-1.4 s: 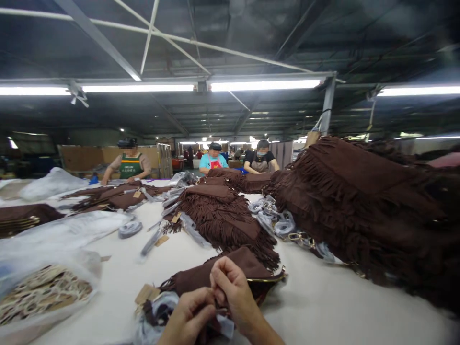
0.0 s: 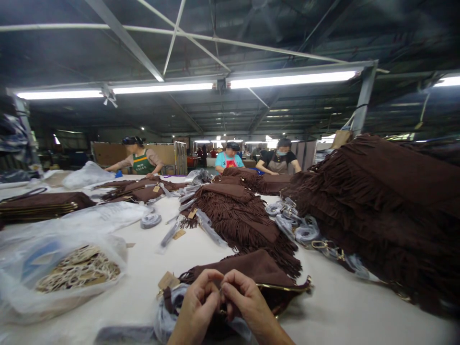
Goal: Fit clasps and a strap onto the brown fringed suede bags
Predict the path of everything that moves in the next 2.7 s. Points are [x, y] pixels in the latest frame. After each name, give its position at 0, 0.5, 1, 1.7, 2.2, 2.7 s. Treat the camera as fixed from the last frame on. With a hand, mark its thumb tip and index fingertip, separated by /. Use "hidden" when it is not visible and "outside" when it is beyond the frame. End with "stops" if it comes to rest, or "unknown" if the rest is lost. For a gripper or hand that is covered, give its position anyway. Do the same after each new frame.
brown fringed suede bag with gold zipper: [241, 284] [242, 284] [243, 290] [236, 289] [237, 298] [228, 296]
coiled strap in plastic wrap: [171, 310] [170, 310] [179, 316] hidden hidden hidden
left hand: [223, 292]/[225, 282] [220, 292]/[223, 282] [172, 276]/[178, 266] [219, 311]/[225, 298] [223, 293]/[230, 306] [209, 309]/[222, 316]
right hand: [221, 285]/[224, 294] [216, 286]/[223, 298] [202, 308]/[202, 314] unknown

